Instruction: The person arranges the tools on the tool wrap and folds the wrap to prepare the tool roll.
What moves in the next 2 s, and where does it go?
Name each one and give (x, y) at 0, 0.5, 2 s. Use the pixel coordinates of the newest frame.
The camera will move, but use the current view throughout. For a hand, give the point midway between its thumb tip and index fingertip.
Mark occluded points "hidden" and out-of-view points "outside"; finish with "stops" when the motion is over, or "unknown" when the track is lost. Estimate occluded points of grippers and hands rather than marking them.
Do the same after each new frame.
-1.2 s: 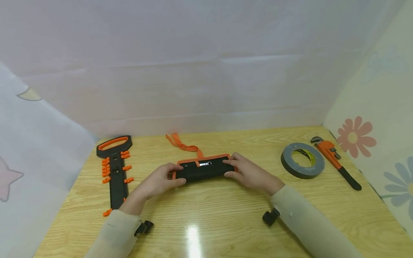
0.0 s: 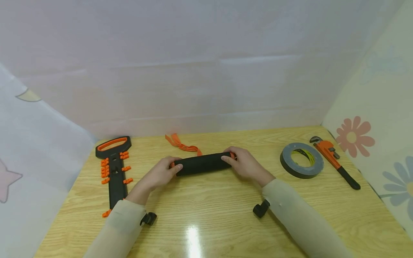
black tool roll with orange trim: (203, 164) (203, 160) (210, 156)
left hand: (177, 162) (179, 159) (188, 155)

